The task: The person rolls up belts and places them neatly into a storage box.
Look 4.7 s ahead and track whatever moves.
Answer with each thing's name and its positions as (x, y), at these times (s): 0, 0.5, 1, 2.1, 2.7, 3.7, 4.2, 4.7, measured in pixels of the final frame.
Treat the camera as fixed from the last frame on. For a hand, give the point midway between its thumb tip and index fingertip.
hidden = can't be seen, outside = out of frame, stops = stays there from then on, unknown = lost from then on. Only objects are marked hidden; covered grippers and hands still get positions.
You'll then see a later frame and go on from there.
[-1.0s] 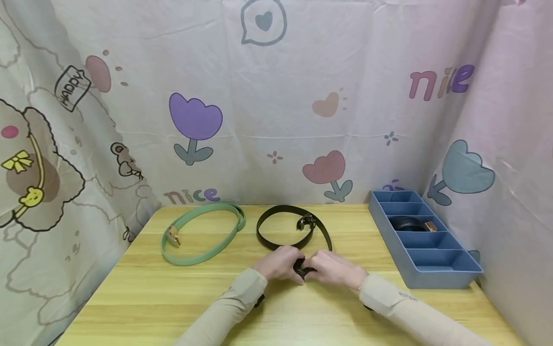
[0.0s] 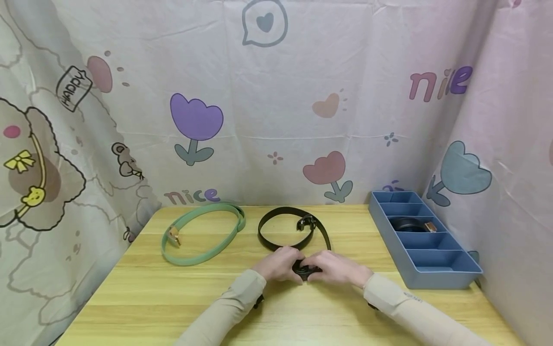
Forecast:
dark leather belt with metal buckle: (302, 268) (301, 267) (301, 268) (304, 267) (305, 267) (303, 263) (308, 259) (309, 258)
left hand: (297, 280) (298, 281) (297, 280) (300, 280) (301, 282) (302, 274) (281, 250) (280, 238)

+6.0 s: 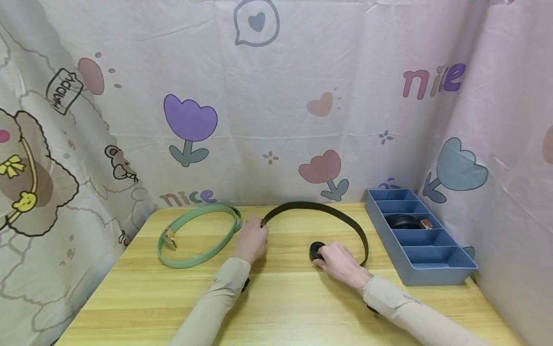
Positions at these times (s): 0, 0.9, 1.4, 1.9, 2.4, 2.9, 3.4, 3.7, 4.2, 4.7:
dark leather belt with metal buckle: (316, 251) (301, 263) (299, 267) stops
left hand: (262, 239) (298, 275) stops
right hand: (314, 265) (302, 277) (298, 279) unknown

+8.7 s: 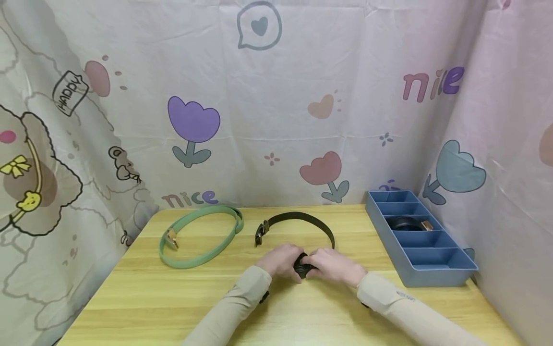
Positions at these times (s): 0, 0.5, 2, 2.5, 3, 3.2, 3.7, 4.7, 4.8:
left hand: (297, 276) (299, 278) (310, 276) (310, 274) (309, 273) (307, 274) (305, 273) (303, 268) (303, 267)
right hand: (300, 276) (302, 277) (311, 278) (309, 275) (307, 276) (305, 275) (306, 271) (306, 265) (305, 265)

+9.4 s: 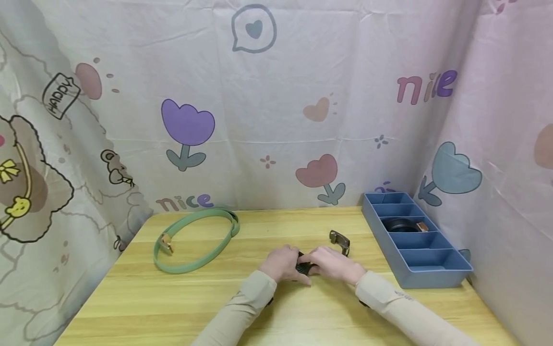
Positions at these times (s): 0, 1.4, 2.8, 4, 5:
left hand: (298, 273) (297, 273) (293, 269) (293, 257) (295, 258)
right hand: (297, 273) (299, 267) (300, 262) (297, 268) (301, 271)

